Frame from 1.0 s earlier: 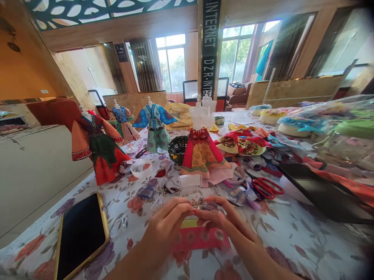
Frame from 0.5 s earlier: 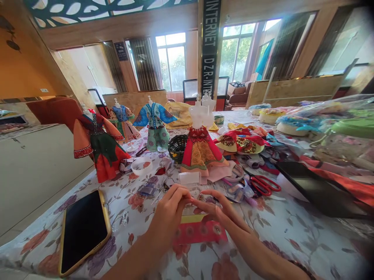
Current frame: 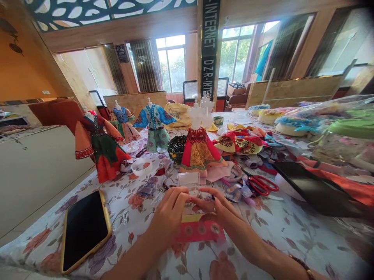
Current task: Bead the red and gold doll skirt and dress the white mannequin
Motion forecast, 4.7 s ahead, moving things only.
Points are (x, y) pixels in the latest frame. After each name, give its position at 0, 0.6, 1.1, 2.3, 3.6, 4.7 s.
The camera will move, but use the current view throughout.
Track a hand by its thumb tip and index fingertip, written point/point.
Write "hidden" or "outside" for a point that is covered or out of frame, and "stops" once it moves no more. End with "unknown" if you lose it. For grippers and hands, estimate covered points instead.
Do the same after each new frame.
small metallic bead ornament: (193, 206) (190, 207) (186, 205) (186, 203) (186, 199) (191, 203)
left hand: (185, 201)/(191, 204) (183, 194)/(183, 196) (178, 200)/(187, 207) (181, 193)/(183, 198) (182, 200)/(187, 205) (185, 198)/(187, 205)
right hand: (216, 196)/(202, 191) (216, 198)/(201, 192) (218, 197)/(201, 192) (215, 207)/(202, 194) (220, 203)/(203, 190) (216, 207)/(204, 193)

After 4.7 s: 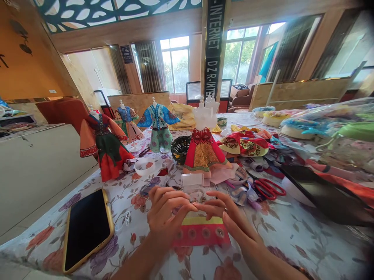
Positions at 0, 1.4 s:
right hand: (222, 210)/(210, 195) (218, 198)/(207, 190)

